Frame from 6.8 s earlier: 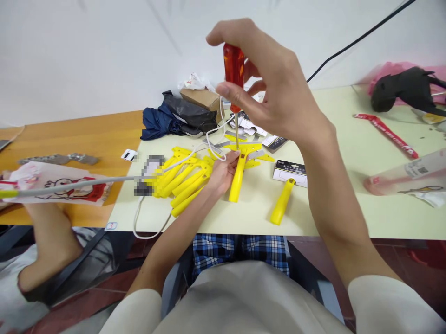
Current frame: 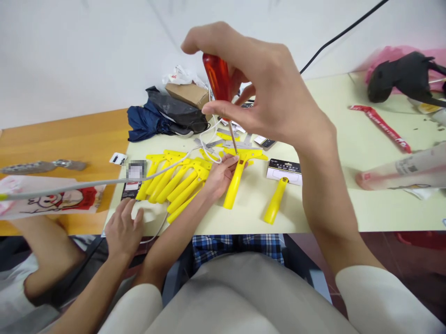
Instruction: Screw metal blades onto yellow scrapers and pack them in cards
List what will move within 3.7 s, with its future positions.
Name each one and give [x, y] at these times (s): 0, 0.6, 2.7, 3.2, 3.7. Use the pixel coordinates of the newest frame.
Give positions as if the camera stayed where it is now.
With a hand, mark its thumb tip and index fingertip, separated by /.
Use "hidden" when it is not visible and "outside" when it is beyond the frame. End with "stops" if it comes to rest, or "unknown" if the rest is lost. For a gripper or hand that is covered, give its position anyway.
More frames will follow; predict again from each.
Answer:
red-handled screwdriver: [221, 91] [218, 92] [282, 62] [273, 73] [269, 77]
yellow scraper: [236, 176] [233, 174] [235, 117] [231, 126] [232, 129]
left hand: [138, 218]/[145, 209] [138, 234]/[147, 223] unknown
right hand: [207, 109]/[168, 65] [210, 108]/[176, 69] [252, 86]/[286, 86] [249, 95]/[271, 99] [245, 101]/[273, 98]

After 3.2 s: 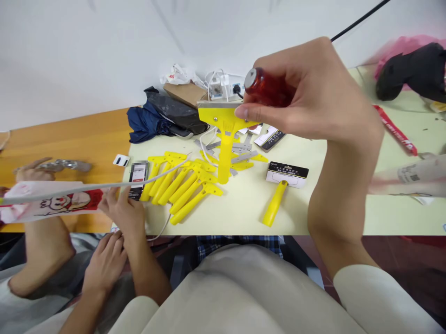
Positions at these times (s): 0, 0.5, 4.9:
red-handled screwdriver: [268, 89] [263, 93] [253, 123]
left hand: [160, 198]/[162, 190] [143, 206]/[140, 192] unknown
right hand: [244, 111]/[266, 114] [239, 117]/[268, 114] [267, 133]/[266, 131]

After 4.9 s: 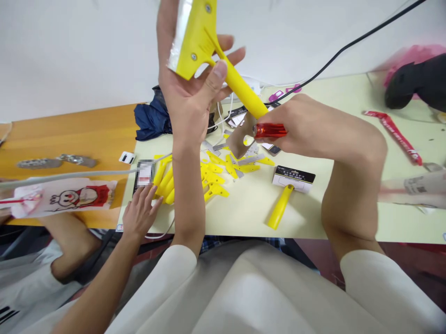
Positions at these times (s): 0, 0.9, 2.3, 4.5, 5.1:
red-handled screwdriver: [268, 131] [278, 108] [327, 55] [279, 146] [297, 135]
yellow scraper: hidden [221, 67] [239, 110] [259, 187] [264, 188]
black and white packaging card: [242, 136] [242, 98] [264, 63] [260, 160] [266, 164]
right hand: [281, 141]/[283, 140] [272, 112]/[264, 127] [273, 78]/[284, 82] [268, 159]/[266, 153] [279, 136]/[283, 137]

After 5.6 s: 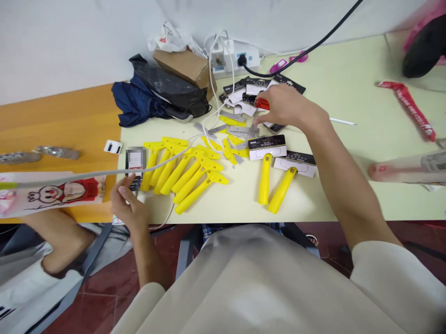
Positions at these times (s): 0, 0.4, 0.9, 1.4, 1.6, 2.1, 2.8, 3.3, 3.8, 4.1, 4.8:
red-handled screwdriver: [263, 103] [256, 111] [259, 115] [256, 120] [256, 118] [286, 84] [307, 87] [312, 74] [259, 103] [254, 109] [252, 125]
yellow scraper: [197, 191] [197, 191] [197, 191] [197, 191] [197, 191] [205, 190] [232, 193] [231, 145] [228, 152] [232, 155] [228, 150]
metal blade: hidden hidden hidden [242, 131] [242, 130] [254, 86] [266, 91] [267, 77] [229, 117] [224, 122] [220, 143]
left hand: [123, 188]/[129, 178] [160, 192]/[157, 181] [165, 192]/[162, 180] [169, 194]/[166, 183] [173, 194]/[171, 183] [197, 195]/[196, 187] [233, 192]/[235, 174] [240, 122]/[234, 128] [225, 121]/[234, 127] [230, 122]/[238, 128] [219, 121]/[228, 124]
right hand: [255, 122]/[262, 114] [252, 128]/[255, 118] [252, 131]/[261, 124] [254, 136]/[261, 130] [258, 132]/[261, 128] [275, 103]/[288, 99] [287, 103]/[307, 102] [288, 91]/[298, 93] [243, 113]/[245, 113] [239, 123]/[241, 120] [250, 136]/[250, 131]

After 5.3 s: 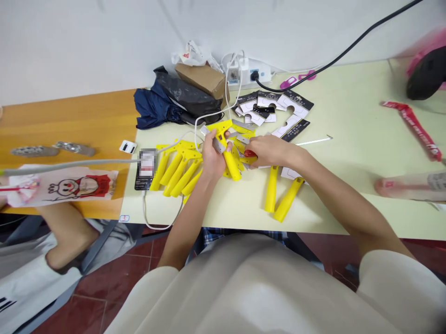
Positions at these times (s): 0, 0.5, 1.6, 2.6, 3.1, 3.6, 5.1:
red-handled screwdriver: [251, 153] [281, 111] [271, 112] [269, 128] [267, 129] [266, 121] [285, 111]
yellow scraper: [227, 151] [228, 151] [238, 152] [241, 155] [241, 161] [240, 166] [244, 160]
metal blade: [219, 146] [223, 144] [230, 146] [231, 136] [233, 134] [245, 132] [269, 143]
yellow plastic clamp plate: hidden [262, 120] [243, 128] [249, 136] [250, 143] [253, 151] [251, 140]
left hand: [215, 123]/[222, 129] [216, 123]/[222, 126] [231, 127]/[235, 129] [238, 129]/[233, 139] [237, 131]/[239, 136] [246, 135]/[248, 136] [250, 141]/[254, 134]
right hand: [252, 166]/[255, 160] [265, 123]/[264, 119] [248, 122]/[255, 125] [260, 140]/[274, 137] [258, 145]/[258, 137] [246, 132]/[252, 132] [266, 124]/[263, 120]

